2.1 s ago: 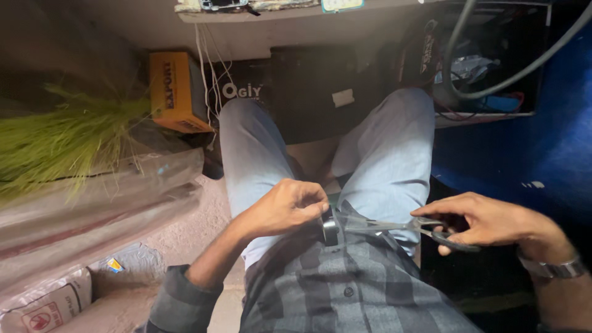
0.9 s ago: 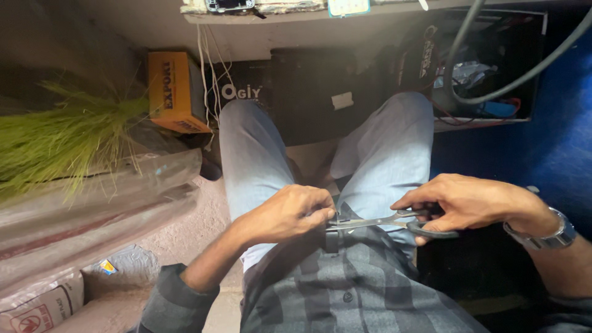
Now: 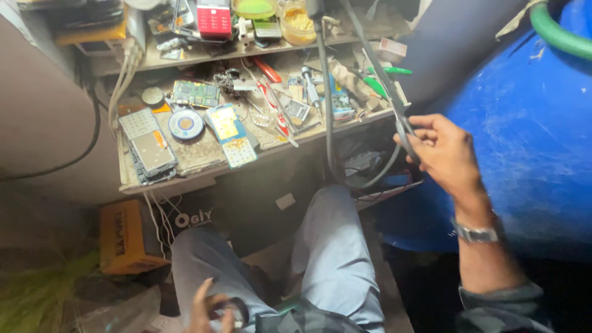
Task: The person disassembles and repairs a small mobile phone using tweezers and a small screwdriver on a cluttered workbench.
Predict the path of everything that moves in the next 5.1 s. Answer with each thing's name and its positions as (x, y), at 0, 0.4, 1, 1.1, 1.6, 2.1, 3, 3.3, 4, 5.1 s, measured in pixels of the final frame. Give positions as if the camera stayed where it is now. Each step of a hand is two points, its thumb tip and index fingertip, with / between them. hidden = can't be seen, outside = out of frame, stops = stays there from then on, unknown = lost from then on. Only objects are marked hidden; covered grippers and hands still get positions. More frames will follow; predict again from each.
grey-handled scissors: (399, 116) (364, 99) (367, 107) stops
black tape roll: (234, 313) (201, 322) (207, 320) (197, 323) stops
small piece of black tape: hidden hidden (183, 294) (198, 285) (254, 272) (293, 171) (280, 136) (282, 141) (293, 202) (257, 238)
blue phone circuit board with white keypad: (231, 135) (231, 135) (231, 135) (231, 135) (231, 135) (231, 135) (234, 139) (240, 148) (247, 216) (250, 227)
left hand: (227, 310)/(206, 283) (199, 318)/(169, 300) (211, 312)/(182, 292) (220, 306)/(196, 285) (255, 293)/(254, 271) (233, 281)/(223, 260) (232, 281)/(226, 265) (231, 260)/(225, 243) (255, 239)/(258, 231) (260, 248)/(264, 244)
right hand: (406, 136)/(408, 124) (365, 113)/(379, 105) (294, 231)/(295, 222) (282, 252)/(280, 245) (262, 269)/(263, 271) (292, 186)/(294, 174) (259, 154)/(277, 136) (265, 168)/(284, 148) (278, 236)/(294, 208) (264, 237)/(268, 231)

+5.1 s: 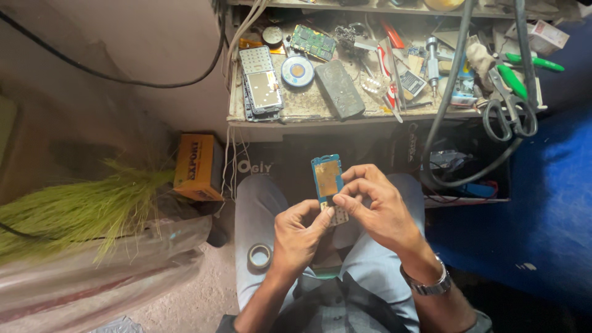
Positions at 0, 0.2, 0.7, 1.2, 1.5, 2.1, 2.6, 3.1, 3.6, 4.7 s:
small piece of black tape: (330, 201) (330, 201) (330, 202) hidden hidden hidden hidden hidden hidden (327, 214)
blue phone circuit board with white keypad: (330, 189) (332, 188) (331, 192) (330, 197) (325, 197) (323, 198) (323, 199) (324, 200) (318, 194) (321, 207)
left hand: (331, 211)/(334, 209) (332, 212)/(334, 208) (331, 215)/(334, 212) (329, 217)/(332, 216) (324, 210)/(328, 215) (321, 203)/(325, 215) (321, 204)/(325, 216) (323, 205)/(327, 217) (316, 199)/(319, 214) (307, 227)/(287, 198)
right hand: (338, 202)/(342, 198) (336, 202)/(343, 198) (340, 200)/(334, 183) (334, 201)/(331, 195) (339, 196)/(330, 190) (337, 196)/(327, 187) (339, 202)/(329, 190) (337, 206)/(331, 190) (342, 213)/(334, 210) (345, 219)/(336, 218)

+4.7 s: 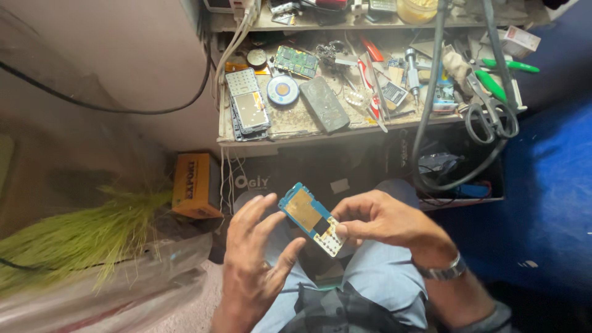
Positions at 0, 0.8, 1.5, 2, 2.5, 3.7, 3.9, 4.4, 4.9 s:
small piece of black tape: (321, 226) (295, 225) hidden hidden hidden (315, 209) (317, 210) (309, 210) (300, 200)
blue phone circuit board with white keypad: (313, 219) (295, 230) (306, 208) (312, 211) (312, 212) (315, 215) (317, 217) (311, 217) (302, 208)
metal tweezers: (378, 88) (379, 82) (399, 63) (367, 164) (363, 172) (363, 174) (362, 174) (377, 121) (362, 108)
left hand: (300, 240)/(278, 213) (292, 231)/(290, 217) (299, 200)/(283, 170) (307, 203)/(294, 173) (308, 204)/(296, 174) (310, 207)/(303, 177) (311, 208)/(305, 182) (304, 208)/(298, 185) (294, 200)/(288, 177)
right hand: (338, 229)/(330, 229) (374, 123)/(378, 117) (401, 97)/(405, 89) (349, 174)/(344, 166) (343, 182)/(339, 174) (343, 185)/(340, 180) (344, 185)/(340, 180) (354, 124)/(357, 113) (342, 115)/(346, 104)

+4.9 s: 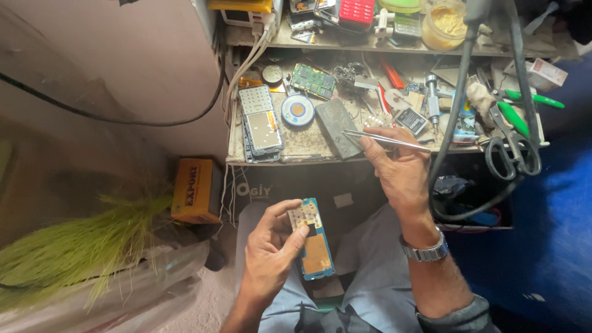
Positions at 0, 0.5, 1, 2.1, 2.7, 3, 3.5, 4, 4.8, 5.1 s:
small piece of black tape: (312, 230) (306, 222) (306, 222) (304, 216) (305, 216) (305, 204) (324, 175) (326, 170) stops
blue phone circuit board with white keypad: (314, 239) (307, 232) (308, 232) (306, 224) (307, 224) (307, 214) (323, 185) (325, 179) stops
metal tweezers: (387, 140) (386, 145) (385, 145) (386, 146) (385, 143) (386, 139) (388, 124) (388, 132) stops
left hand: (306, 230)/(300, 204) (298, 223)/(292, 196) (299, 222)/(293, 196) (296, 215)/(290, 188) (297, 214)/(291, 188) (299, 202)/(294, 175) (319, 172)/(316, 145) (320, 167)/(317, 140) stops

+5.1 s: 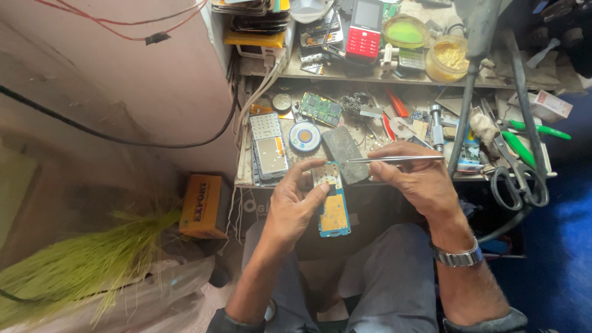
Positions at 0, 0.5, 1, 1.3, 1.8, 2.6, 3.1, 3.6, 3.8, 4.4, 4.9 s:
metal tweezers: (394, 159) (388, 166) (385, 171) (384, 171) (384, 174) (385, 179) (383, 190) (387, 172) stops
left hand: (327, 186)/(324, 162) (329, 190)/(327, 170) (325, 196)/(323, 177) stops
right hand: (375, 168)/(371, 156) (365, 179)/(362, 165) (364, 183)/(360, 169) (365, 184)/(361, 169) (365, 186)/(362, 169) (365, 190)/(359, 172) (364, 191)/(359, 178) (368, 181)/(364, 168) stops

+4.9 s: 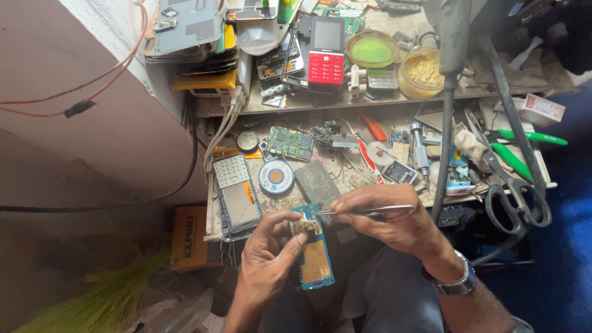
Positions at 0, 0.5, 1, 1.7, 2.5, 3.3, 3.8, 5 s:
blue phone circuit board with white keypad: (314, 246) (313, 246) (313, 247) (314, 247) (314, 247) (314, 247) (314, 245) (314, 307)
metal tweezers: (364, 211) (364, 211) (364, 212) (364, 211) (364, 212) (379, 199) (380, 202) (373, 248)
left hand: (304, 239)/(300, 219) (305, 239)/(300, 218) (305, 239)/(300, 218) (305, 239)/(299, 218) (305, 239)/(300, 217) (305, 238)/(300, 216) (306, 236)/(300, 204) (310, 294)/(282, 238)
right hand: (349, 221)/(341, 210) (349, 222)/(342, 211) (349, 223)/(342, 212) (348, 222)/(342, 212) (347, 224)/(342, 213) (361, 204)/(354, 201) (364, 205)/(349, 198) (342, 264)/(330, 252)

